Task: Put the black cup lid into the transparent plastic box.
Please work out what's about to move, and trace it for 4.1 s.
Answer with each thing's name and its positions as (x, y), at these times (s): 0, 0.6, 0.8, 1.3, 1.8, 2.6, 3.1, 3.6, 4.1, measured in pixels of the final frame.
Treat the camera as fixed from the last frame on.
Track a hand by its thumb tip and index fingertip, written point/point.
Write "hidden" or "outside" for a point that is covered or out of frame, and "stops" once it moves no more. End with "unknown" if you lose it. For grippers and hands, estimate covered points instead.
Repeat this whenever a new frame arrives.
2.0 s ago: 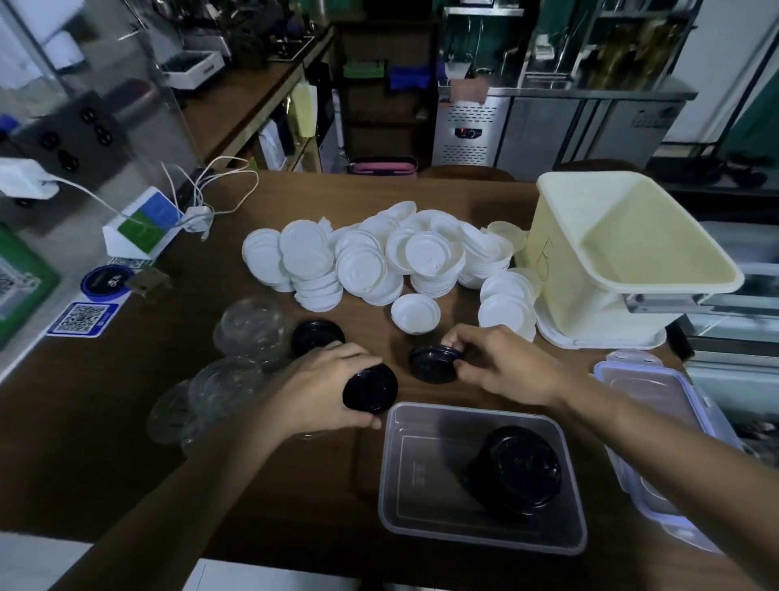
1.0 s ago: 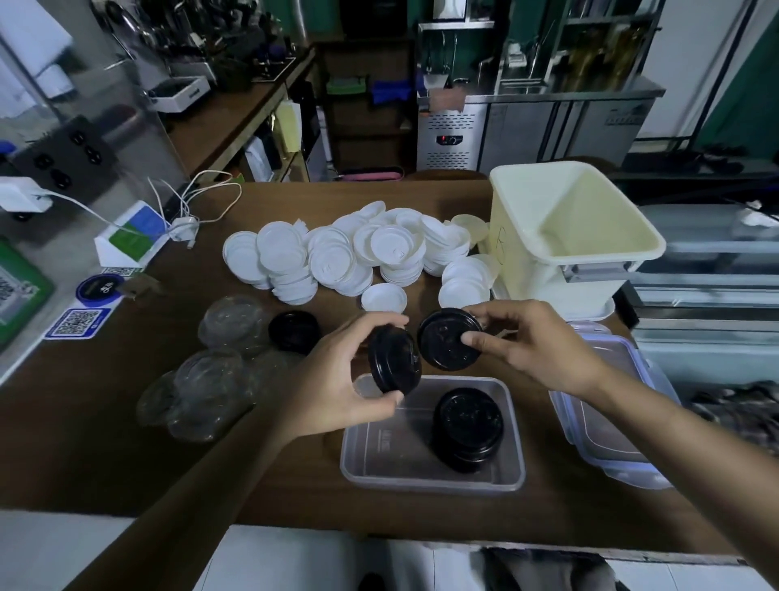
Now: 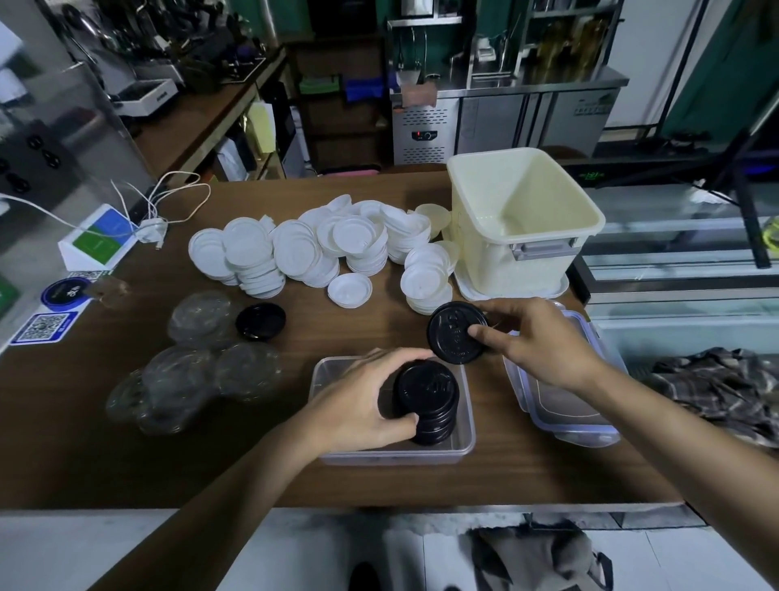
black cup lid: (458, 333) (458, 339) (460, 334) (427, 384) (426, 382) (423, 392) stops
black cup lid: (260, 322) (260, 322) (260, 322) (260, 322) (260, 322) (260, 322) (260, 322) (272, 321) (307, 308)
left hand: (416, 416)/(433, 353) (440, 420)/(429, 357) (439, 423)/(427, 352) (444, 414)/(424, 356) (426, 410)/(431, 336) (418, 414)/(422, 357) (303, 330)/(304, 310) (280, 333)/(267, 297) (307, 330)/(311, 278)
right hand: (470, 328)/(462, 309) (470, 337)/(466, 316) (477, 334)/(480, 323) (446, 385)/(450, 383) (441, 427)/(437, 358) (431, 422)/(426, 357) (350, 353)/(354, 315) (302, 326)/(302, 299) (329, 326)/(323, 294)

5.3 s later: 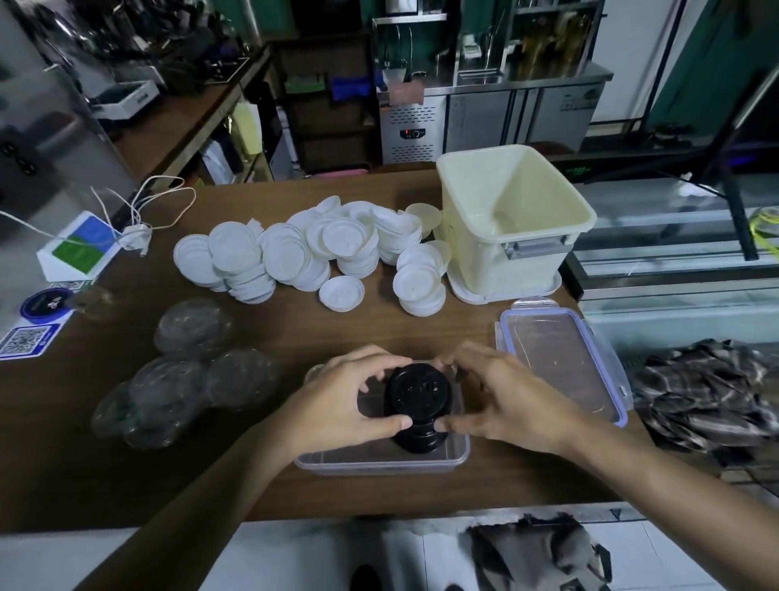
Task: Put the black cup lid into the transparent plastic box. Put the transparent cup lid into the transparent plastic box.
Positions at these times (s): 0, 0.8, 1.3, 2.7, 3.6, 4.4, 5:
black cup lid: (419, 391) (422, 380) (424, 374) hidden hidden hidden hidden
transparent cup lid: (241, 379) (241, 379) (241, 379) (241, 379) (240, 351) (324, 381) (329, 398)
transparent cup lid: hidden hidden hidden hidden (201, 368) (266, 341) (262, 350)
left hand: (410, 419)/(417, 360) (417, 409)/(411, 355) (416, 400)/(407, 353) (233, 398)/(228, 359) (212, 397)/(219, 335) (271, 369)/(272, 312) (269, 380)/(271, 322)
right hand: (438, 423)/(433, 372) (435, 404)/(426, 352) (441, 398)/(434, 356) (277, 383)/(274, 333) (237, 396)/(245, 324) (339, 424)/(344, 370) (332, 428)/(343, 381)

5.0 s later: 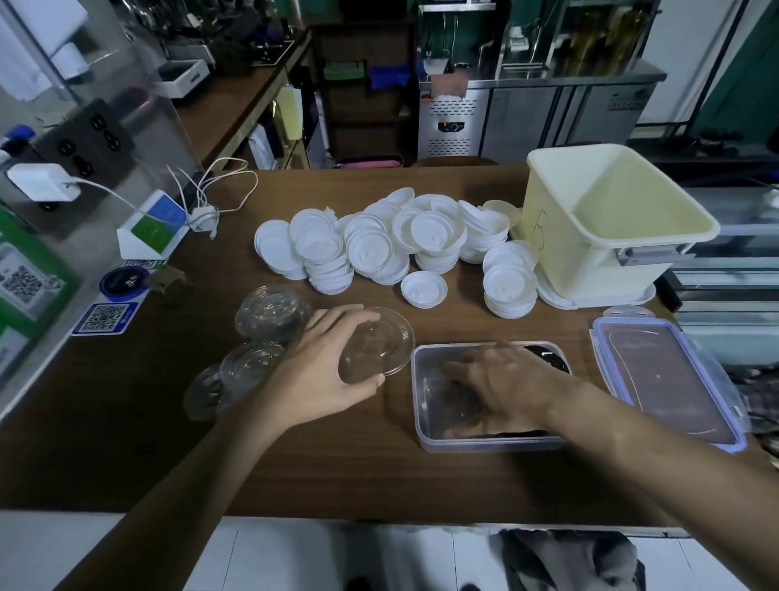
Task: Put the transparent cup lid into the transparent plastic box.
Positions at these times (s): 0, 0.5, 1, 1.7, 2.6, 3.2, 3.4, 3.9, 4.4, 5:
transparent cup lid: (376, 345) (428, 363) (461, 396) (444, 407) (444, 407) (444, 407) (444, 407) hidden hidden hidden
transparent cup lid: hidden hidden hidden hidden (309, 362) (381, 336) (436, 352) (452, 391) (452, 399) hidden
transparent cup lid: hidden hidden hidden hidden (280, 377) (318, 345) (358, 339) (382, 343) (421, 362) (450, 395)
left hand: (381, 376)/(380, 317) (423, 401)/(424, 352) (456, 431)/(448, 391) (308, 372)/(307, 350) (279, 407)/(278, 342) (326, 376)/(318, 307) (368, 371)/(360, 303) (399, 375)/(389, 310) (435, 405)/(420, 348) (472, 432)/(458, 378)
right hand: (445, 430)/(445, 382) (485, 378)/(483, 350) (515, 364)/(504, 340) (372, 362)/(357, 333) (315, 400)/(319, 347) (386, 380)/(395, 328) (439, 397)/(444, 339) (449, 428)/(445, 374) (475, 374)/(476, 343) (494, 361)/(492, 328)

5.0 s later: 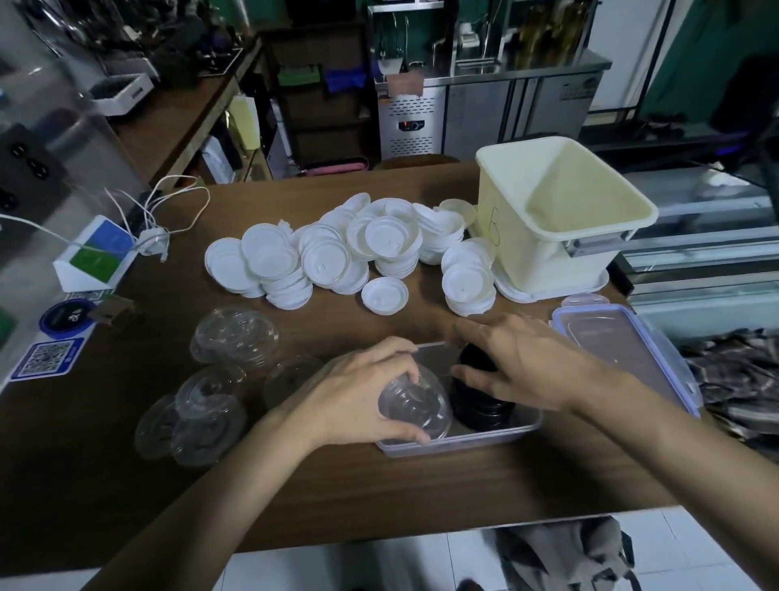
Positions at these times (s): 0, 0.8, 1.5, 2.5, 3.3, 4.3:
transparent cup lid: hidden hidden (207, 386) (185, 389) (353, 368) (407, 411)
transparent cup lid: (246, 336) (246, 336) (246, 336) (301, 347) (416, 402) hidden
left hand: (433, 442)/(417, 386) (315, 417)/(300, 371) (228, 414)/(208, 366) (204, 416)/(191, 364) (373, 402)/(359, 343) (416, 422)/(401, 399)
right hand: (450, 366)/(446, 333) (362, 379)/(351, 353) (268, 409)/(255, 379) (270, 392)/(282, 336) (414, 431)/(409, 372) (429, 381)/(432, 349)

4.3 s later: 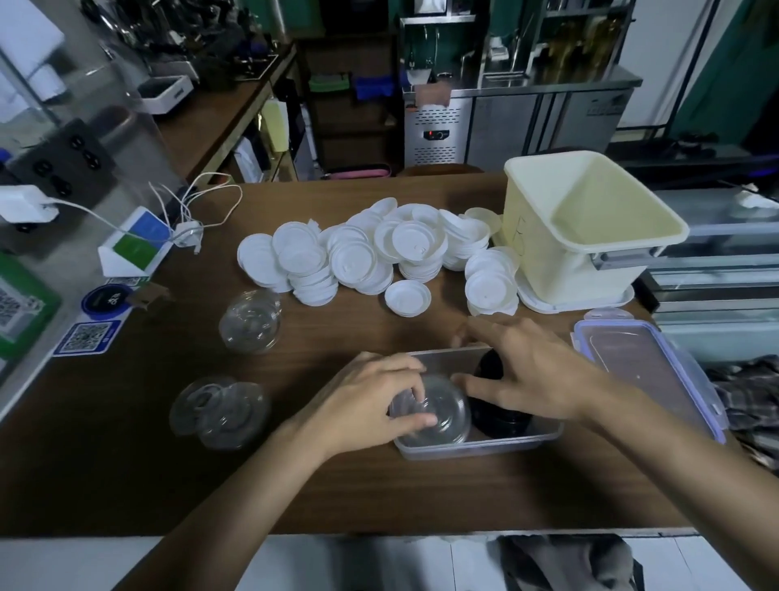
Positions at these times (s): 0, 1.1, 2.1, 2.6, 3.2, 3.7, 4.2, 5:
transparent cup lid: (428, 409) (404, 412) hidden hidden hidden hidden hidden hidden
transparent cup lid: (232, 416) (204, 407) (367, 374) (423, 400) (422, 409) hidden hidden hidden
transparent cup lid: (198, 406) (182, 408) (288, 358) (355, 367) (400, 376) (438, 400) stops
left hand: (437, 421)/(422, 398) (190, 442)/(188, 371) (298, 397)/(293, 323) (372, 407)/(367, 334) (412, 423)/(392, 365) (456, 431)/(428, 388) (439, 425)/(441, 389) (316, 358)/(320, 330)
right hand: (454, 381)/(457, 350) (213, 450)/(223, 366) (363, 420)/(382, 349) (427, 441)/(430, 384) (452, 413)/(460, 368) (487, 402)/(486, 358) (465, 392)/(453, 356) (350, 352)/(343, 319)

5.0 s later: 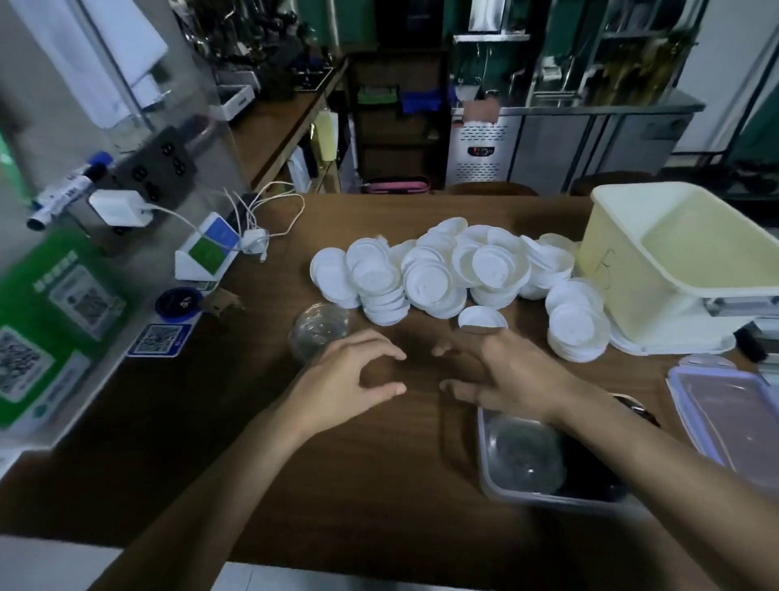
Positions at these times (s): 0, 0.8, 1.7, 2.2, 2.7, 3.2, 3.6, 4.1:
transparent cup lid: hidden (329, 349) (319, 397) (383, 380) (521, 404) (526, 441) (534, 461) hidden
transparent cup lid: (320, 333) (320, 351) (306, 371) (330, 370) (361, 379) (446, 393) (479, 398) (532, 439)
left hand: (403, 387)/(406, 357) (325, 353)/(319, 329) (306, 388)/(304, 368) (342, 397)/(335, 340) (376, 411)/(370, 344) (470, 431)/(458, 354) (505, 438)/(495, 362) (556, 482)/(549, 400)
right hand: (444, 385)/(433, 348) (322, 383)/(337, 315) (308, 437)/(317, 351) (380, 424)/(378, 340) (516, 458)/(500, 369) (530, 486)/(523, 415) (532, 464)/(546, 442) (601, 425)/(594, 403)

